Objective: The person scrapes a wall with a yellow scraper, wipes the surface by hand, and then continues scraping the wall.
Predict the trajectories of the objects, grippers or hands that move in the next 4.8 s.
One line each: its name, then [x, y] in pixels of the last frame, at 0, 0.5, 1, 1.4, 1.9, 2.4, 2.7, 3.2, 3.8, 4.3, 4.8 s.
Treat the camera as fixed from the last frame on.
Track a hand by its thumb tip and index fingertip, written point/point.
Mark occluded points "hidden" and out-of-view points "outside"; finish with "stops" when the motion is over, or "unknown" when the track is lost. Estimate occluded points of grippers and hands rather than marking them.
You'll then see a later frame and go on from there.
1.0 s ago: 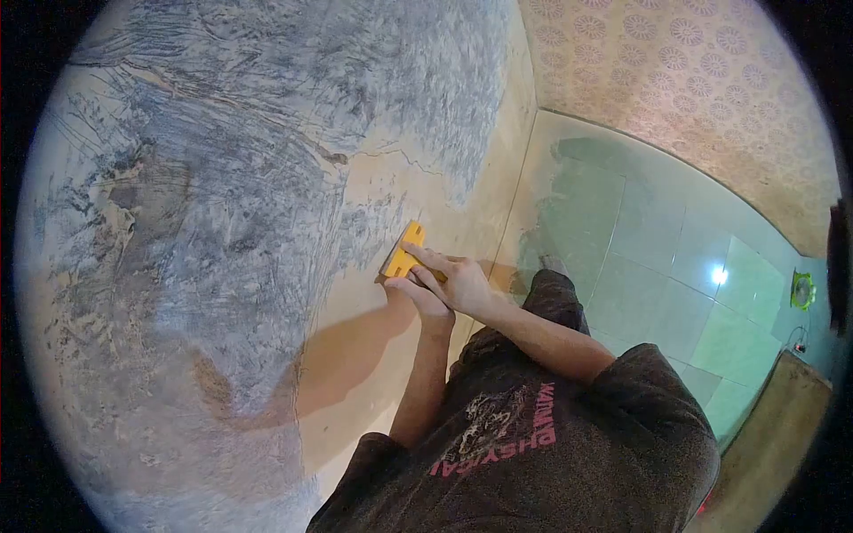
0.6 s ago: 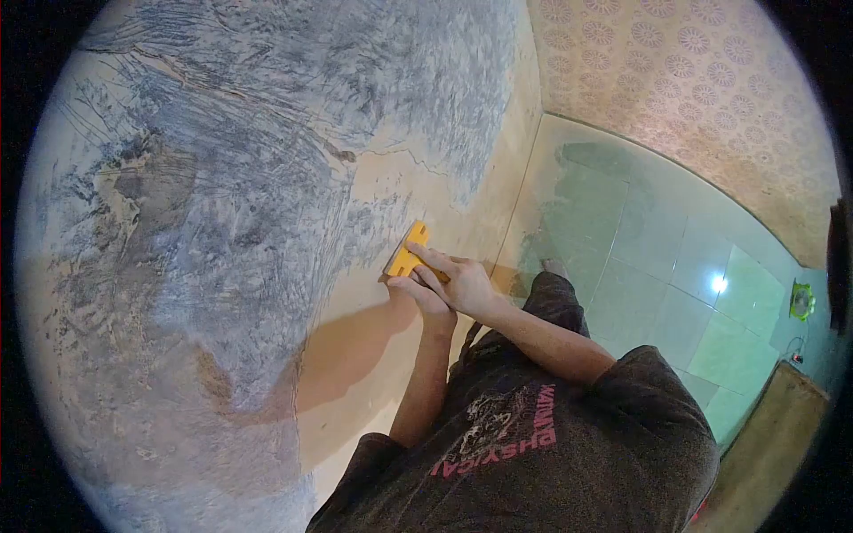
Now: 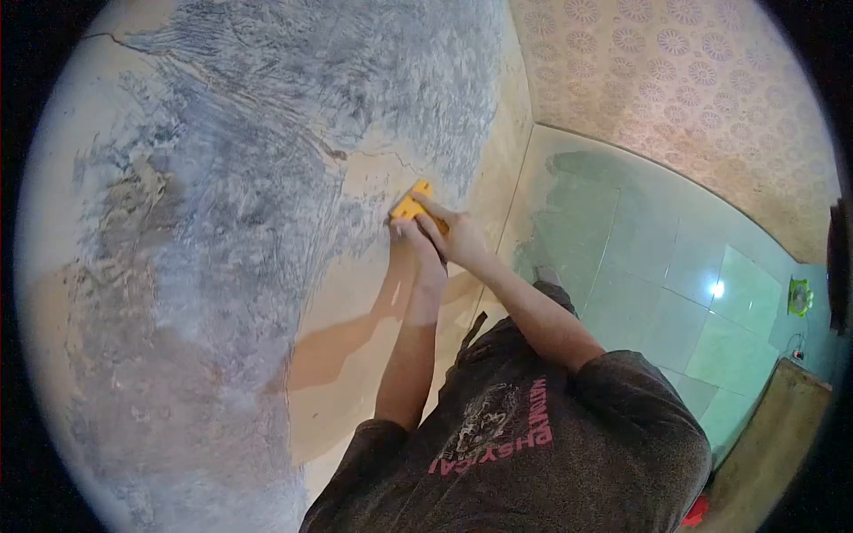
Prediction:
yellow scraper: [413, 203] [392, 254] [391, 255] [393, 255] [406, 208] [390, 248] [390, 248] [404, 171] [399, 231] [398, 261] [413, 198]
left hand: [390, 219]/[413, 205] [377, 283]/[397, 249] [382, 274]/[419, 256] [383, 273]/[419, 254] [385, 225]/[414, 210] [371, 273]/[401, 243] [373, 275]/[399, 247] [383, 190]/[410, 185] [380, 258]/[409, 230] [373, 288]/[397, 258] [388, 218]/[416, 200]
right hand: [419, 219]/[416, 193] [406, 275]/[397, 249] [404, 275]/[395, 248] [405, 275]/[395, 249] [415, 229]/[409, 200] [405, 268]/[396, 241] [404, 268]/[396, 240] [415, 191]/[411, 164] [413, 250]/[409, 222] [409, 281]/[404, 256] [422, 217]/[419, 192]

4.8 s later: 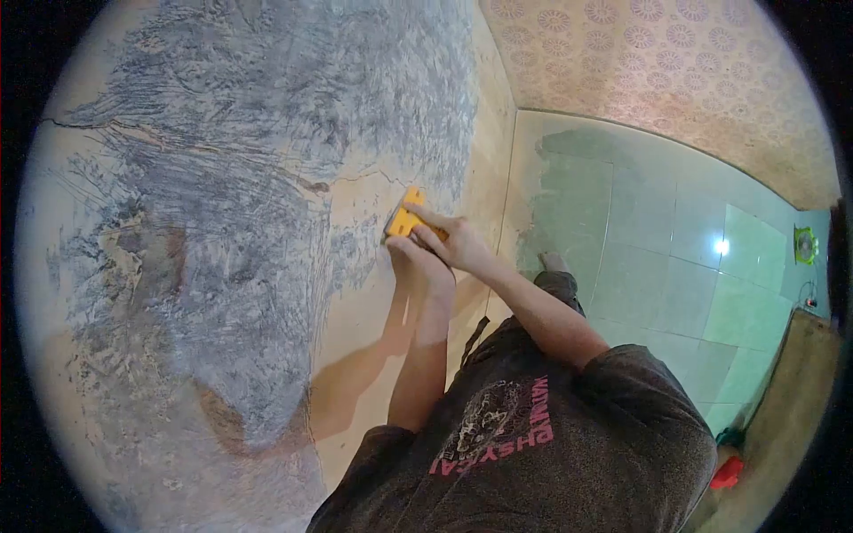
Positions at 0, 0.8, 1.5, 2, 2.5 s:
yellow scraper: [407, 213] [405, 276] [414, 229] [413, 250] [407, 283]
left hand: [384, 239]/[409, 214] [390, 303]/[409, 275] [395, 252]/[416, 231] [394, 273]/[416, 250] [392, 310]/[414, 278]
right hand: [419, 233]/[412, 206] [421, 294]/[413, 269] [426, 245]/[420, 218] [429, 267]/[421, 241] [425, 300]/[414, 277]

